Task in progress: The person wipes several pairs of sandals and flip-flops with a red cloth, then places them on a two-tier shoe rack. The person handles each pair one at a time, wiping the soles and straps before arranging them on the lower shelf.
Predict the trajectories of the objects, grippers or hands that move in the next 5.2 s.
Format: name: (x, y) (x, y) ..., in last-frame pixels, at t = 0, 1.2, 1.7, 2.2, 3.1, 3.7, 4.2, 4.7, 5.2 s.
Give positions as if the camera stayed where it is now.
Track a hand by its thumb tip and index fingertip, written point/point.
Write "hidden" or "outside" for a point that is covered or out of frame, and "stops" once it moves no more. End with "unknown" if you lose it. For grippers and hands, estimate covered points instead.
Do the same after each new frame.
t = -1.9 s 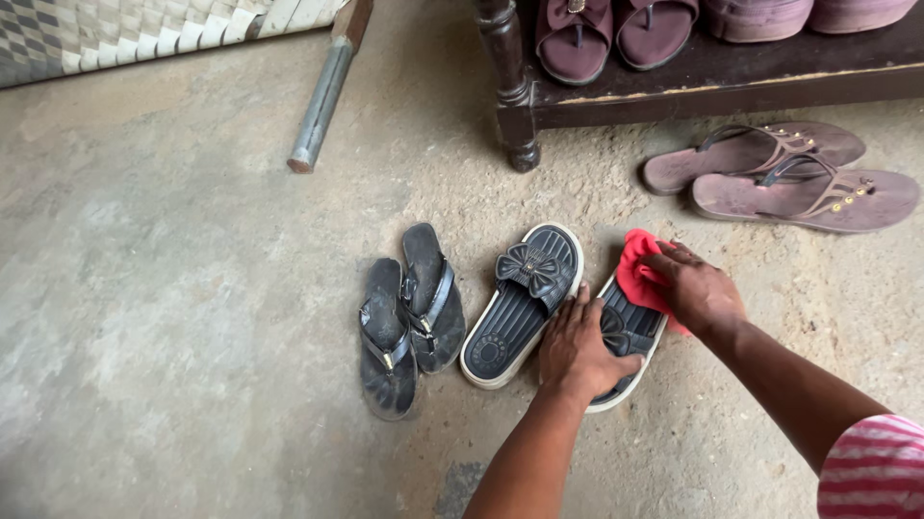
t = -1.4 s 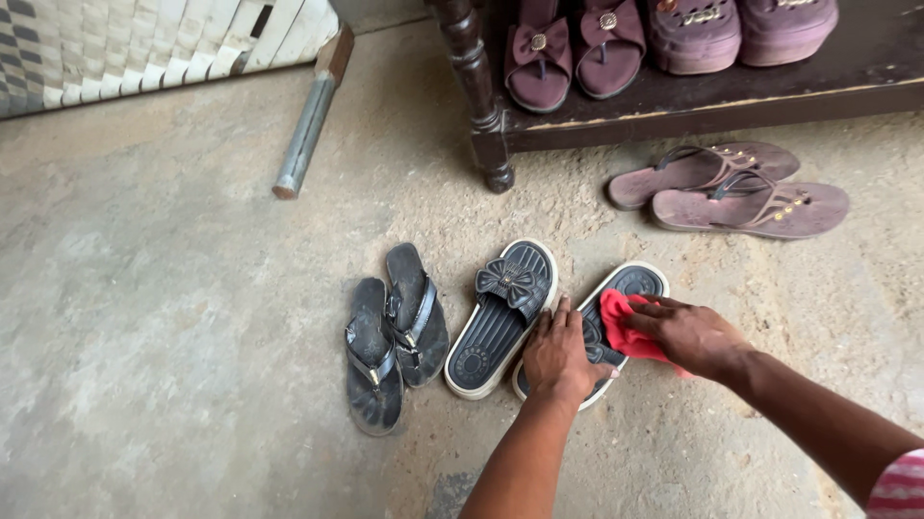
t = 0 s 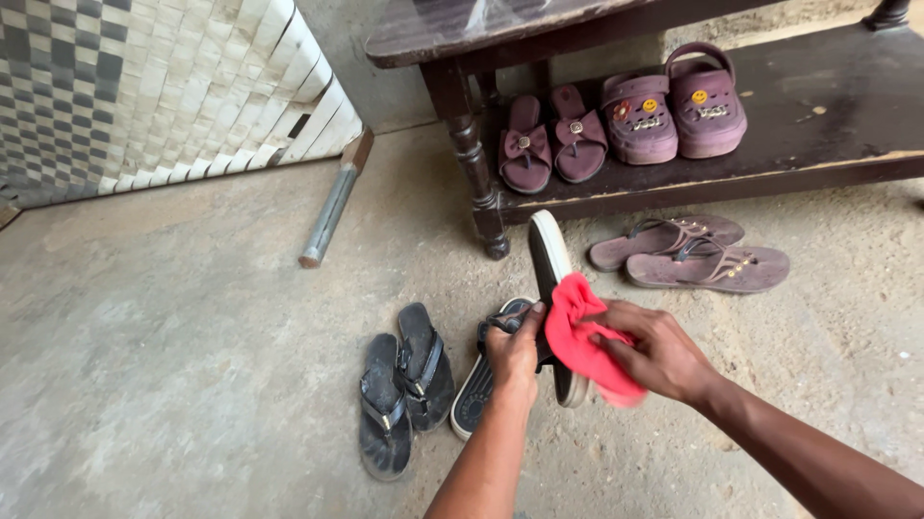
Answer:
red cloth: (585, 339) (634, 350) (620, 331) (588, 331) (597, 325) (615, 380) (672, 346) (670, 323) (583, 333)
black bow slide sandal with cream sole: (553, 306) (573, 337) (574, 348) (557, 343) (552, 342) (548, 343) (609, 317) (626, 378) (626, 378)
black bow slide sandal with cream sole: (481, 372) (481, 372) (481, 372) (481, 372) (481, 372) (481, 372) (481, 372) (481, 372) (505, 360)
left hand: (539, 308)/(540, 311) (514, 301)/(553, 301) (544, 301)/(550, 297) (513, 282)/(526, 281) (496, 285)/(504, 277) (507, 293)/(510, 277) (589, 316)/(604, 288) (528, 382)/(555, 372) (510, 356)/(481, 344)
right hand: (606, 343)/(585, 322) (622, 337)/(603, 309) (620, 314)/(607, 290) (593, 317)/(571, 289) (611, 316)/(575, 286) (626, 377)/(582, 336) (675, 325)/(659, 305) (680, 320)/(661, 289) (594, 341)/(575, 307)

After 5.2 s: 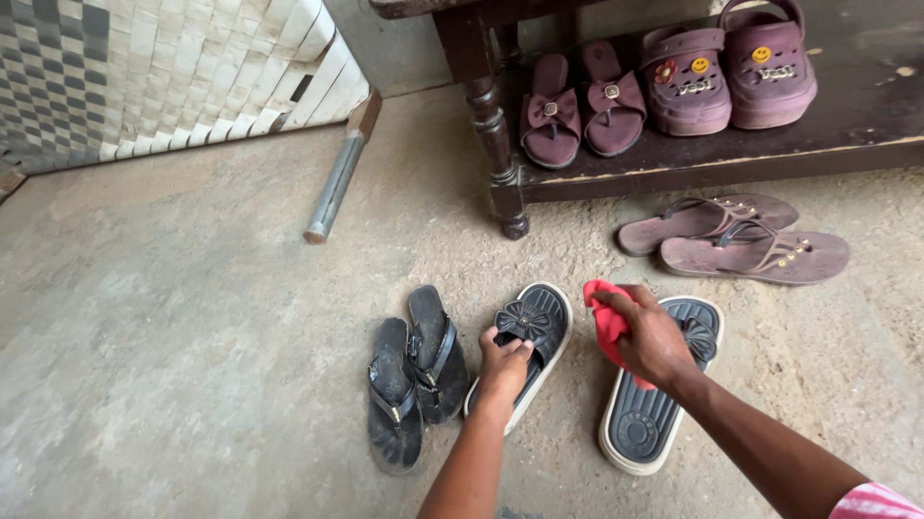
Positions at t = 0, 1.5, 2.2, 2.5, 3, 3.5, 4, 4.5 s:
red cloth: (609, 326) (606, 339) (598, 276) (585, 330) (561, 289) (627, 301) (737, 291) (875, 304)
black bow slide sandal with cream sole: (523, 353) (567, 276) (609, 369) (554, 330) (508, 321) (527, 356) (737, 397) outside
left hand: (527, 345)/(496, 330) (508, 272)/(530, 246) (518, 274)/(558, 274) (489, 264)/(531, 259) (464, 270)/(500, 266) (503, 280)/(518, 293) (648, 343)/(652, 338) (785, 362)/(780, 345)
right hand: (621, 335)/(602, 296) (618, 355)/(604, 283) (600, 255)/(558, 220) (592, 317)/(551, 289) (586, 298)/(556, 243) (646, 304)/(637, 243) (763, 295)/(761, 230) (910, 315)/(915, 246)

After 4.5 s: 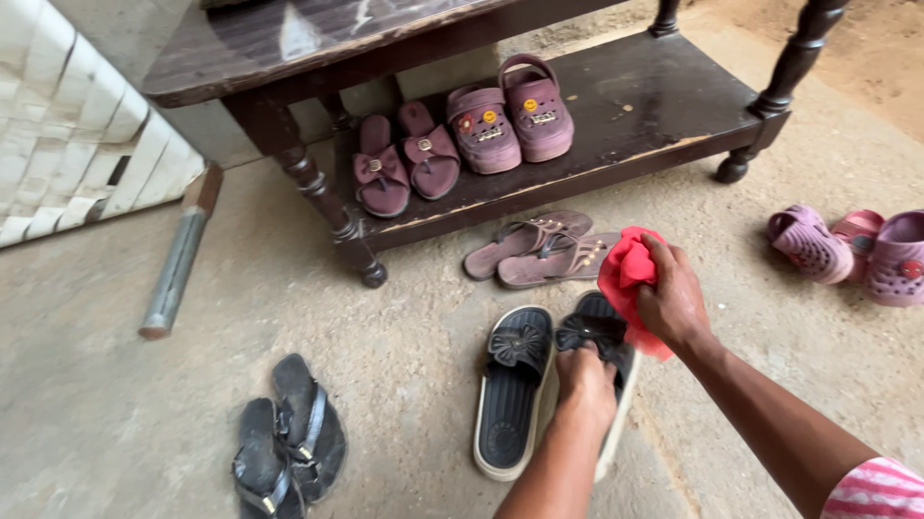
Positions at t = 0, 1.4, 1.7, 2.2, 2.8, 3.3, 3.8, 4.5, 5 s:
red cloth: (628, 285) (641, 340) (624, 362) (641, 368) (668, 355) stops
black bow slide sandal with cream sole: (514, 389) (506, 364) (493, 361) (497, 303) (468, 287) (497, 334) (498, 336) (505, 302) (503, 346)
black bow slide sandal with cream sole: (596, 368) (579, 375) (559, 378) (525, 359) (505, 351) (466, 385) (453, 376) (440, 336) (441, 372)
left hand: (597, 344)/(594, 331) (558, 362)/(510, 323) (547, 355)/(501, 316) (491, 330)/(470, 301) (469, 327)/(437, 299) (456, 349)/(459, 280) (482, 404)/(440, 353) (450, 390)/(421, 337) (450, 410)/(423, 348)
right hand: (653, 288)/(644, 236) (649, 329)/(644, 305) (636, 343)/(620, 323) (637, 333)/(634, 306) (600, 318)/(595, 298) (575, 324)/(568, 306) (535, 357)/(532, 307) (529, 319)/(552, 308) (528, 372)/(551, 328)

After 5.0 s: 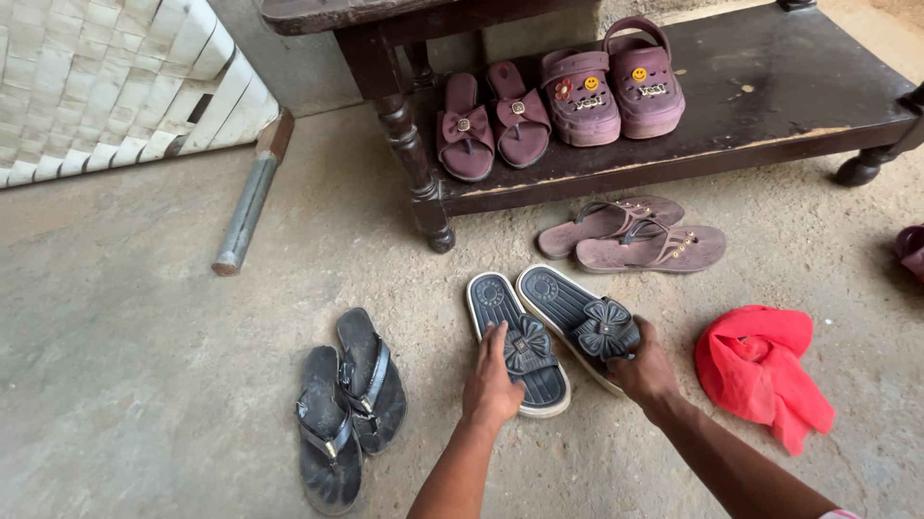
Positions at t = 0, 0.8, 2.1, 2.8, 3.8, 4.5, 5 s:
black bow slide sandal with cream sole: (582, 326) (575, 287) (776, 128) (809, 89) (793, 69) (799, 53) (802, 51)
black bow slide sandal with cream sole: (517, 343) (517, 314) (713, 139) (743, 106) (721, 87) (735, 65) (736, 64)
left hand: (522, 383)/(501, 316) (514, 352)/(496, 296) (718, 163)/(719, 93) (755, 112)/(755, 60) (753, 128)/(705, 88) (772, 120)/(764, 99) (769, 127)/(769, 97)
right hand: (608, 357)/(636, 314) (604, 311)/(622, 289) (851, 142)/(847, 130) (865, 79)/(869, 70) (808, 117)/(846, 85) (784, 143)/(826, 99) (787, 147)/(827, 91)

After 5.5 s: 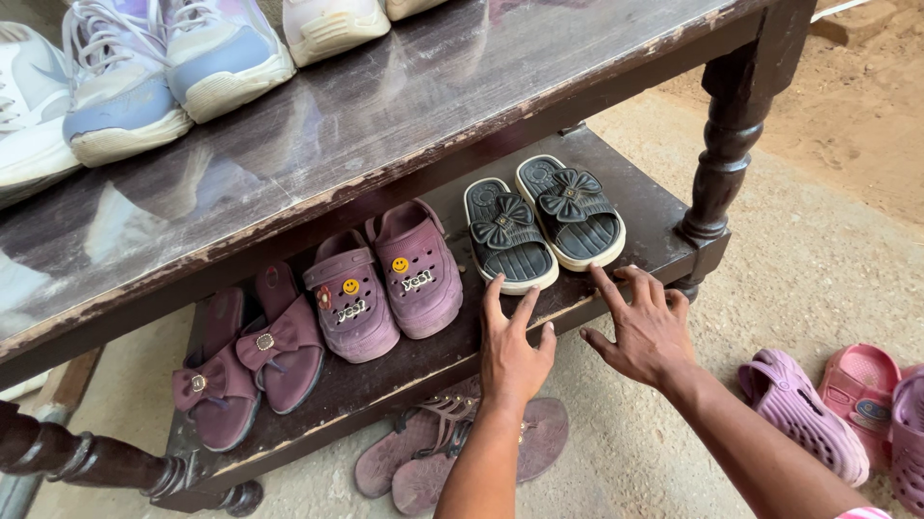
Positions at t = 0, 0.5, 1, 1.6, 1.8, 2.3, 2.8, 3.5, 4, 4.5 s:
left hand: (551, 327)/(537, 287) (554, 356)/(523, 295) (489, 501)/(492, 427) outside outside outside outside outside/(459, 498) outside outside
right hand: (583, 334)/(597, 263) (581, 378)/(593, 296) (531, 488)/(497, 397) outside outside outside/(407, 506) outside (520, 510)/(508, 494) outside outside

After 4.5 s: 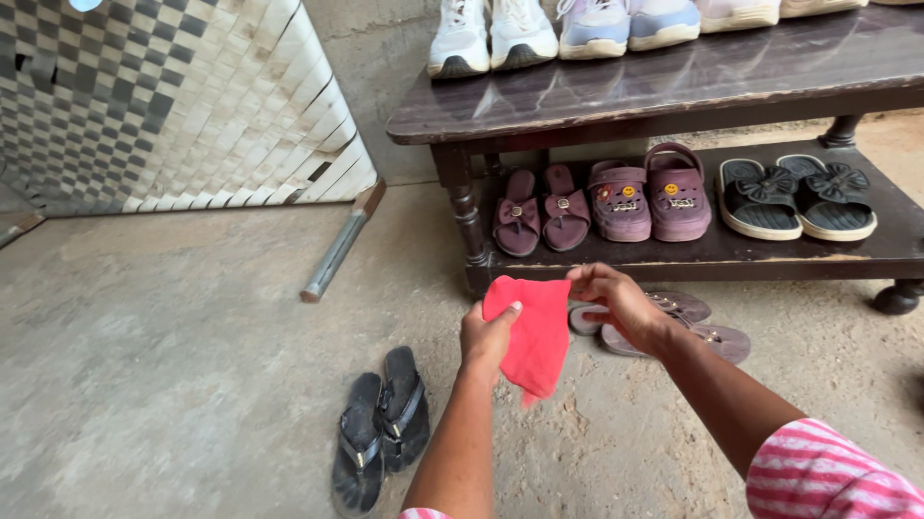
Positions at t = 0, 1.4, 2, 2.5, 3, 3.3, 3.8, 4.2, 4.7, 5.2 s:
red cloth: (531, 332) (555, 316) (576, 311) (588, 287) (596, 319) (563, 287) (617, 273) (629, 278) (607, 293) (534, 324)
left hand: (517, 304)/(511, 299) (536, 292)/(547, 305) (559, 286)/(555, 285) (563, 272)/(559, 265) (581, 282)/(575, 276) (559, 279)/(542, 270) (618, 250)/(589, 243) (615, 239)/(577, 209) (601, 252)/(604, 253) (510, 282)/(492, 280)
right hand: (580, 285)/(568, 277) (562, 290)/(550, 287) (601, 286)/(587, 287) (632, 280)/(609, 297) (629, 264)/(598, 278) (629, 261)/(625, 277) (645, 249)/(623, 251) (650, 248)/(652, 256) (621, 250)/(608, 248) (534, 275)/(517, 289)

